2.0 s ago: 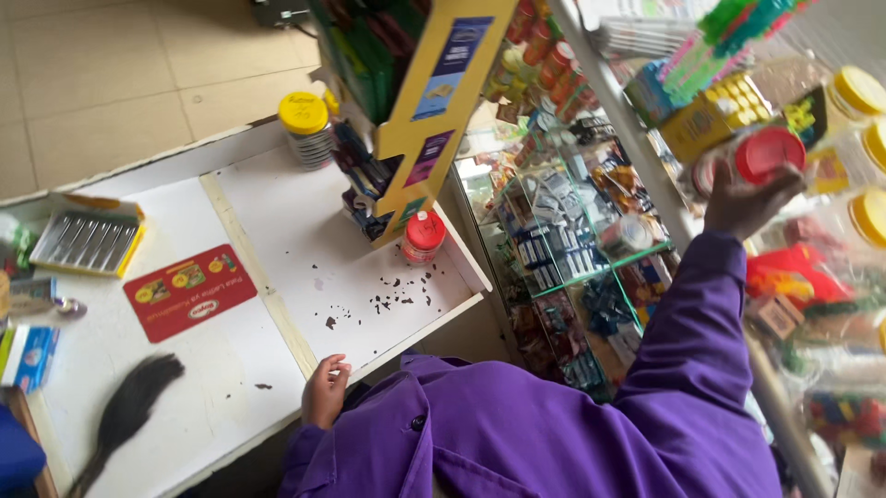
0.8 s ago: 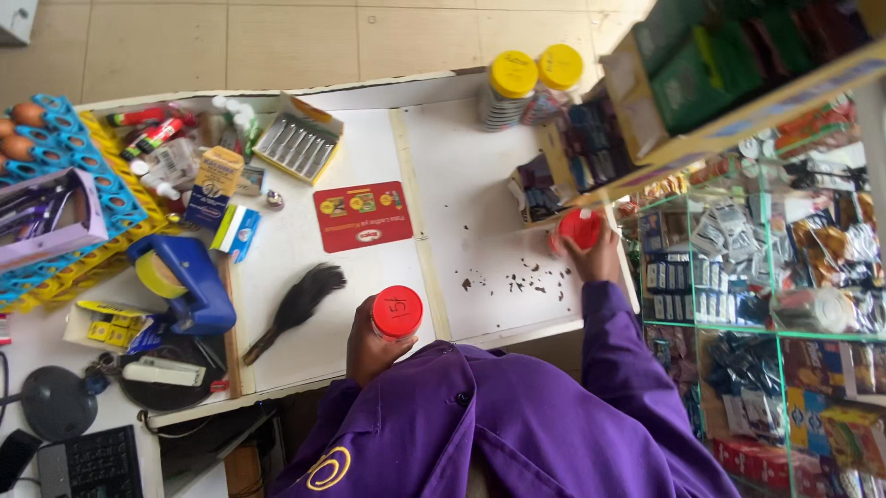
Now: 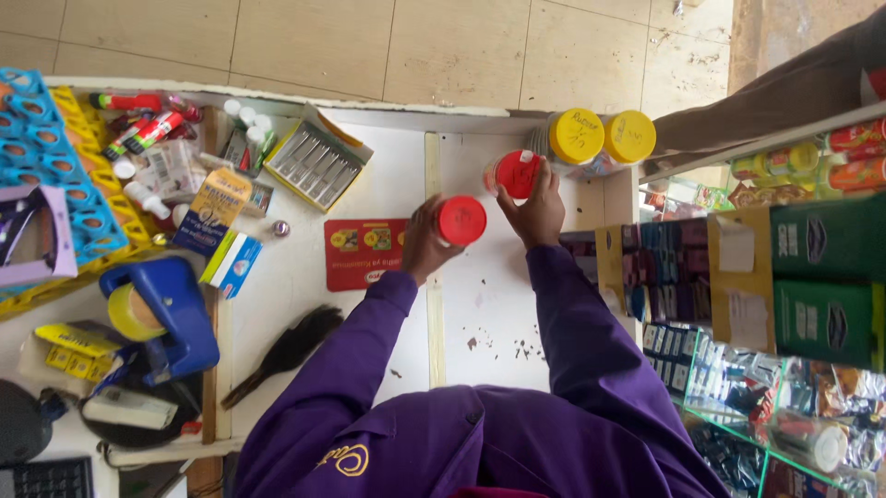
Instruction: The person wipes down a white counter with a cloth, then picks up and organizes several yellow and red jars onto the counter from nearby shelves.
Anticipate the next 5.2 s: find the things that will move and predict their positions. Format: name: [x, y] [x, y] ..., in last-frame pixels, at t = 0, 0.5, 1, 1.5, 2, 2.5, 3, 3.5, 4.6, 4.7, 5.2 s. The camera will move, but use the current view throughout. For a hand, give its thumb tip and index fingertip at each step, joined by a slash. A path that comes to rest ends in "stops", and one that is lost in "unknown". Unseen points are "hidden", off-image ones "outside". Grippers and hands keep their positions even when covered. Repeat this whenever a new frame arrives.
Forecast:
clear jar with red lid: [455, 223] [478, 132] stops
red-lidded jar with red contents: [516, 176] [525, 132] [522, 142] stops
nearly empty yellow-lidded jar: outside outside outside outside outside outside outside outside outside outside [662, 471]
left hand: [465, 240]/[445, 196] [487, 159]/[461, 109] [468, 200]/[433, 151] [410, 373]/[401, 345] [422, 395]/[423, 368] [474, 405]/[473, 381] [512, 401]/[512, 381] [516, 403]/[512, 384] outside/[751, 485] outside outside/[666, 446]
right hand: [500, 190]/[543, 159] [514, 158]/[537, 130] [487, 229]/[513, 198] [511, 368]/[518, 345] [520, 403]/[527, 404] [592, 426]/[599, 418] outside outside outside outside outside

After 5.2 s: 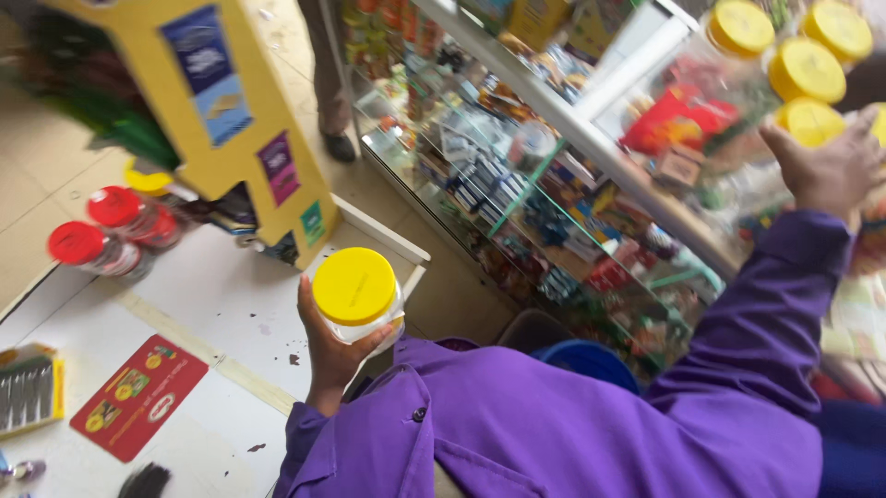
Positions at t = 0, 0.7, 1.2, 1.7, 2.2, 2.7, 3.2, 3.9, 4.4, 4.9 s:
nearly empty yellow-lidded jar: [356, 295] [188, 429] [132, 470] [131, 434] [116, 423] [165, 345] [218, 214] [222, 214] [240, 211] [217, 217]
yellow-lidded jar with pale green contents: [789, 138] [363, 279] [91, 323] [200, 207] [213, 183] [228, 171] stops
left hand: [387, 331]/[305, 281] [226, 454]/[111, 450] [166, 484]/outside [157, 446]/[77, 464] [142, 430]/[55, 445] [193, 387]/[120, 379] [152, 413]/[111, 415] [145, 411]/[113, 414] [146, 419]/[113, 423] [149, 419]/[115, 424]
right hand: [765, 125]/[881, 109] [415, 267]/[423, 184] [181, 321]/[129, 285] [235, 209]/[213, 187] [226, 214]/[201, 169] [174, 373]/[135, 318] [213, 235]/[193, 185] [176, 192]/[206, 158] [204, 171]/[256, 161] [177, 180]/[224, 156]

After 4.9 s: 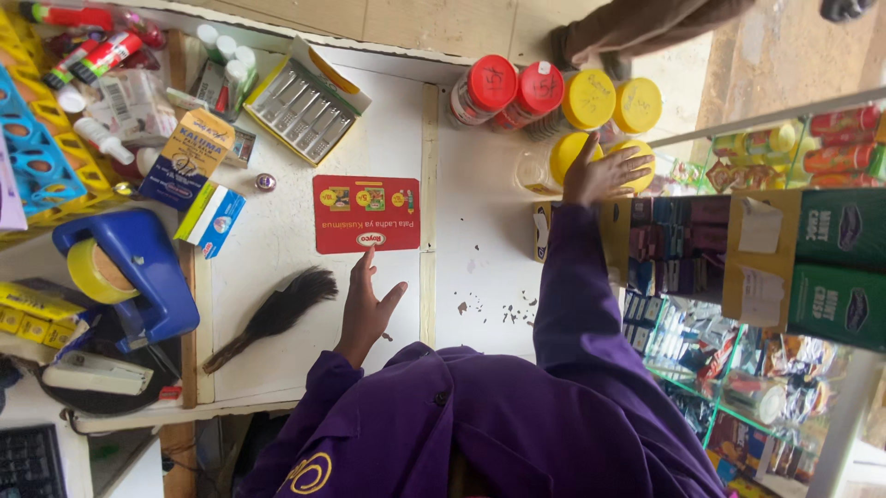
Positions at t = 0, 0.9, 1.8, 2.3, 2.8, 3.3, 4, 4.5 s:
yellow cardboard chocolate display stand: [741, 256] [741, 256] [720, 224] [728, 221] stops
left hand: [404, 286]/[372, 250] [411, 293]/[380, 255] [426, 305]/[398, 264] [427, 317]/[402, 272] [437, 354]/[418, 305] [502, 381]/[496, 326] [590, 405]/[578, 356] [608, 421]/[598, 369]
right hand: [599, 129]/[638, 148] [526, 262]/[532, 267] [564, 250]/[565, 248] [561, 254]/[606, 255] [553, 344]/[572, 331] outside outside outside

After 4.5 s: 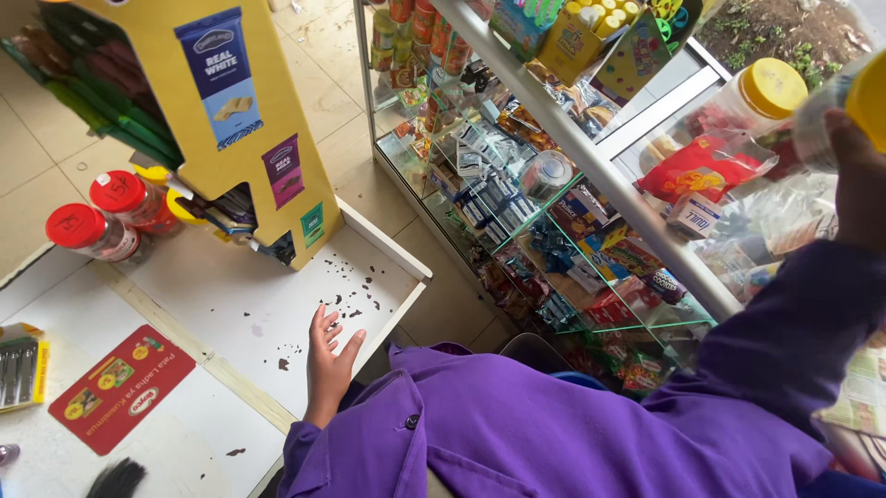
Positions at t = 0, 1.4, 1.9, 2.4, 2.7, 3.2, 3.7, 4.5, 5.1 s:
yellow-lidded jar with teal sweets: [851, 113] [231, 394] [202, 378] [191, 380] [178, 384] stops
yellow-lidded jar with green sweets: hidden hidden hidden [496, 196] [230, 378] [173, 434] [130, 455] [112, 467] outside
left hand: [360, 334]/[323, 308] [292, 384]/[179, 426] [259, 378]/[168, 404] [256, 376]/[203, 402] [287, 431]/[248, 377] [174, 438]/[209, 411] [159, 455]/[161, 411] [140, 460]/[146, 420] [82, 448]/[166, 448]

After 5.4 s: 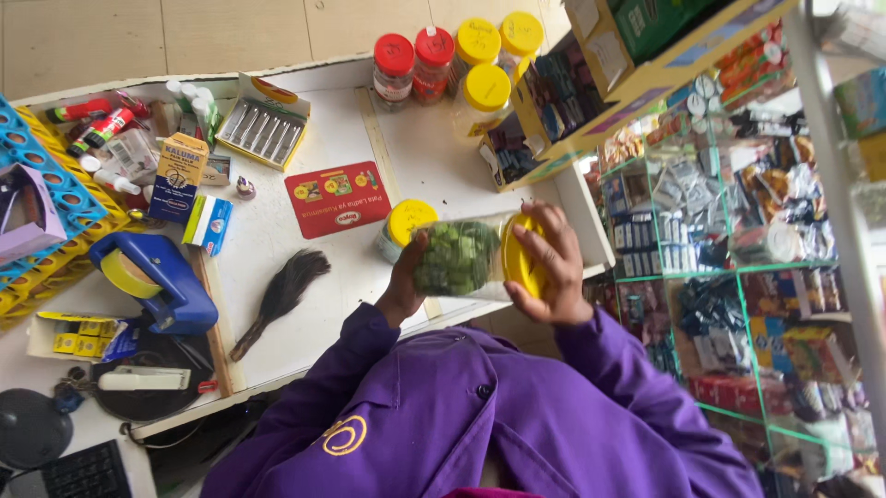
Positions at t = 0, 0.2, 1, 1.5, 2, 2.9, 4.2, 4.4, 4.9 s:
yellow-lidded jar with teal sweets: [407, 228] [407, 228] [407, 228] [407, 228] [406, 226] [471, 229] [573, 224] [578, 226] [590, 227]
yellow-lidded jar with green sweets: [478, 259] [482, 246] [487, 252] [524, 241] [545, 191] [565, 181] stops
left hand: [423, 229]/[450, 232] [431, 234]/[451, 230] [444, 225]/[464, 246] [451, 228]/[477, 255] [415, 243]/[411, 244] [475, 256]/[460, 195] [434, 288]/[411, 258] [439, 289]/[417, 257] [498, 277]/[474, 249]
right hand: [507, 286]/[515, 227] [521, 246]/[531, 199] [523, 253]/[519, 216] [530, 236]/[554, 197] [542, 200]/[582, 171] [501, 251]/[497, 198] [565, 245]/[595, 200] [570, 247]/[599, 204] outside

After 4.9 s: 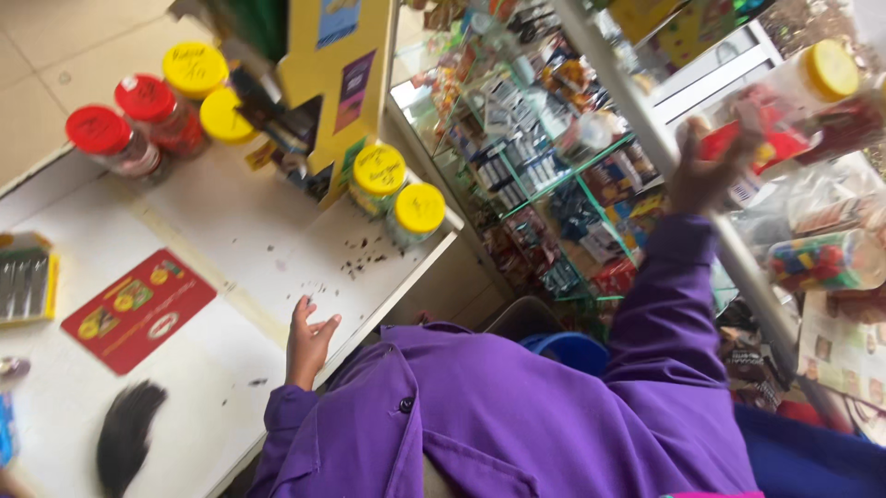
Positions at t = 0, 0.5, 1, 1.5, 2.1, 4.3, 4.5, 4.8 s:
yellow-lidded jar with pink sweets: [796, 90] [795, 93] [796, 59] [546, 179] [335, 224] stops
yellow-lidded jar with dark red sweets: [851, 125] [851, 125] hidden hidden hidden hidden [675, 149] [412, 245]
left hand: [336, 320]/[305, 300] [388, 291]/[355, 273] [373, 297]/[337, 282] [331, 316]/[296, 298] [260, 392]/[222, 379] [365, 306]/[329, 290] [357, 309]/[322, 291] [317, 346]/[280, 330]
right hand: [692, 124]/[734, 113] [816, 59]/[855, 85] [785, 43]/[802, 49] [558, 203]/[573, 127] [344, 247]/[333, 217] unknown

